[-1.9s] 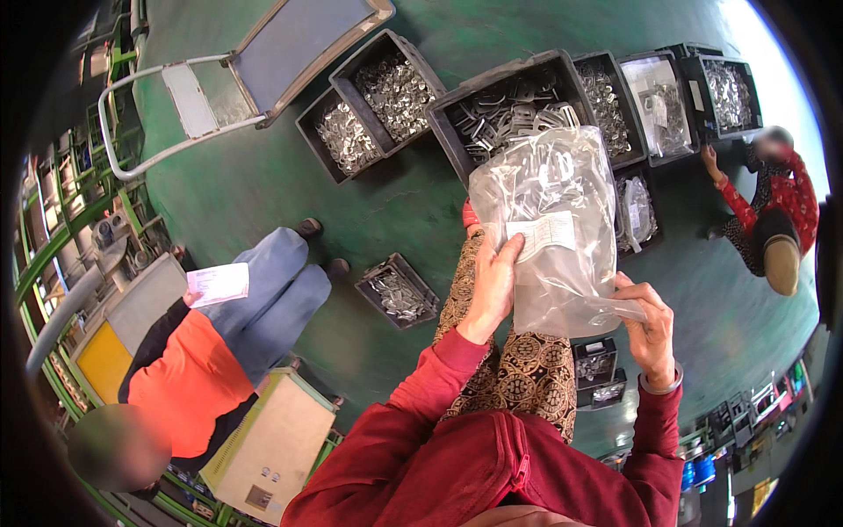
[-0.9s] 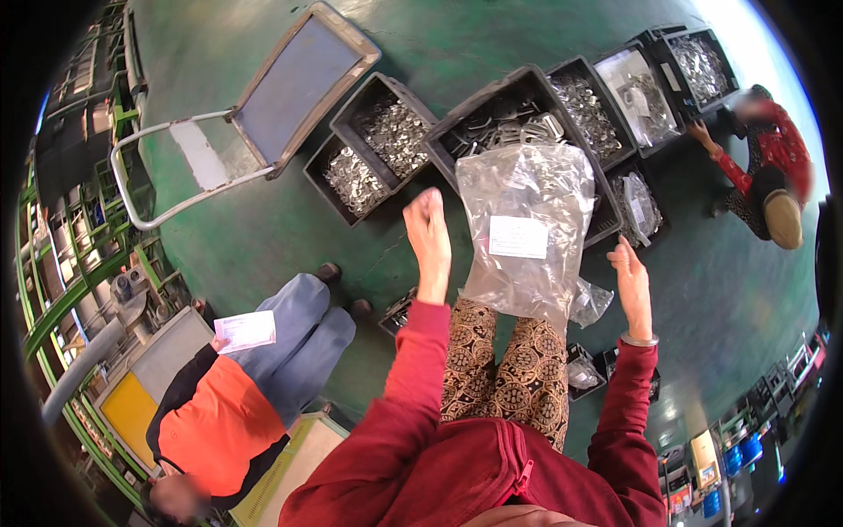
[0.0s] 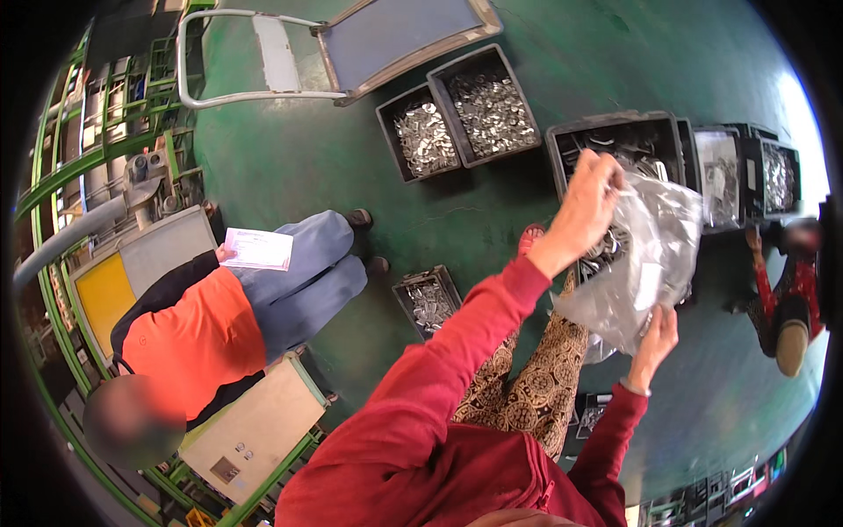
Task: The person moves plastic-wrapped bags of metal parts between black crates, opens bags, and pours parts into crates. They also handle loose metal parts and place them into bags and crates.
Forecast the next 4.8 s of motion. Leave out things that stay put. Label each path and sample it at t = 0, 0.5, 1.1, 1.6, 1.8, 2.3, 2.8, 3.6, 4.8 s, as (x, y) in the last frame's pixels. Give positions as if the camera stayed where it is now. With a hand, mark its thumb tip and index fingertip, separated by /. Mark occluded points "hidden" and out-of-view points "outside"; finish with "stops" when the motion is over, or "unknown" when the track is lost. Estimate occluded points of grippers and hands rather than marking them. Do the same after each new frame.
empty clear plastic bag with white label: (639, 267) (659, 391) (601, 328) stops
black crate of loose flat metal brackets: (619, 191) (619, 191) (619, 191) (623, 206) (612, 221) (489, 337) (414, 334) (424, 304) (424, 304)
clear plastic bag full of metal parts: hidden hidden hidden hidden hidden (592, 205) (592, 205) (592, 205) (594, 185)
left hand: (616, 181)/(612, 170) (658, 352)/(672, 330) (573, 140)/(574, 106) (580, 102)/(581, 90) (572, 120)/(581, 110) (424, 344)/(417, 319) (379, 314)/(381, 304) (396, 287)/(401, 273) (564, 298)/(568, 283)
right hand: (662, 302)/(659, 302) (663, 425)/(663, 421) (598, 372)/(614, 367) (636, 283)/(642, 278) (641, 301)/(647, 297) (560, 359)/(570, 341) (450, 379)/(454, 373) (441, 353)/(445, 353) (617, 144)/(623, 144)

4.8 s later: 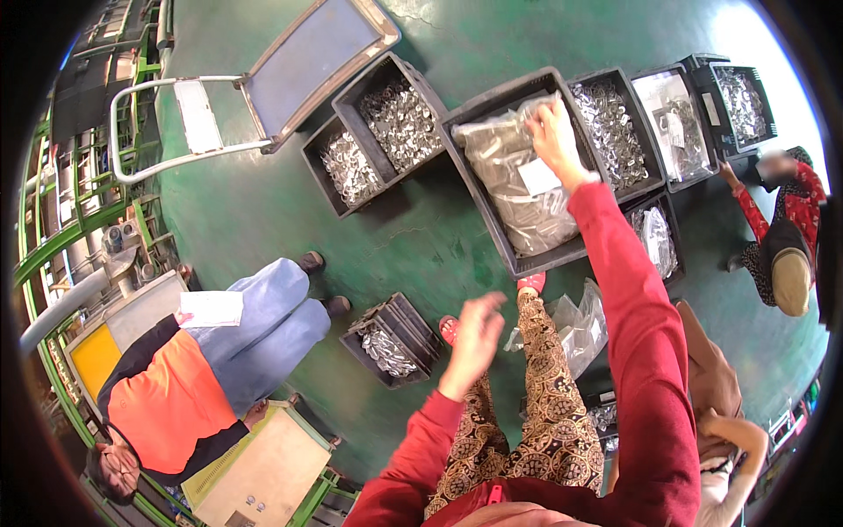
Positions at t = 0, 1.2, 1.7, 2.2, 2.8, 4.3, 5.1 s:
clear plastic bag full of metal parts: (520, 178) (558, 207) (532, 175) (560, 210) (571, 229) (567, 226) (575, 241)
left hand: (500, 317)/(502, 298) (534, 220)/(515, 217) (476, 149)/(466, 133) (542, 233)/(536, 216) (543, 294)/(553, 274) (555, 293)/(541, 272) (554, 328)/(557, 321)
right hand: (530, 122)/(537, 121) (534, 221)/(543, 239) (526, 185)/(525, 197) (578, 233)/(575, 248) (563, 255)/(559, 254) (577, 248)/(571, 238) (576, 287)/(561, 271)

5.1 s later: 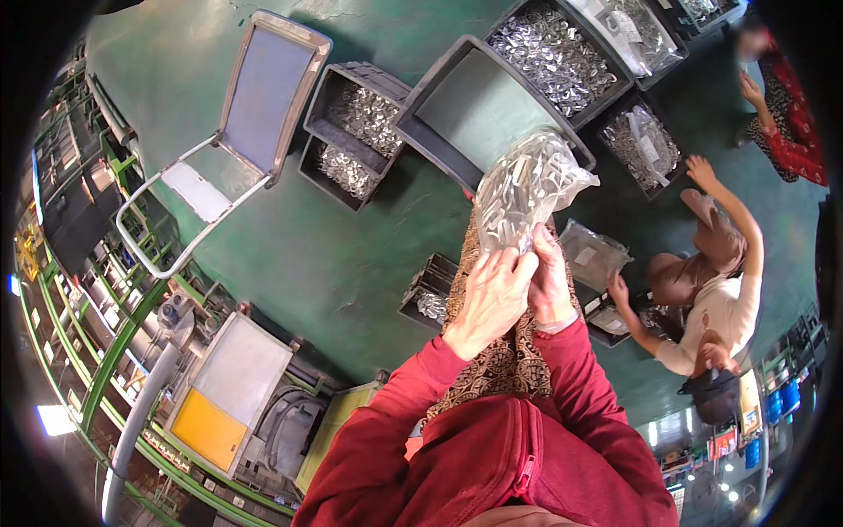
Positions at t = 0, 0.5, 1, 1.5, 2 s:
clear plastic bag full of metal parts: (527, 191) (527, 173) (532, 168) (519, 154) (493, 137)
left hand: (526, 273)/(526, 267) (493, 233)/(492, 204) (473, 208)/(465, 203) (461, 172)/(456, 172) (473, 192)/(465, 183)
right hand: (540, 231)/(526, 218) (498, 224)/(497, 210) (489, 208)/(490, 207) (485, 187)/(483, 175) (496, 157)/(489, 158)

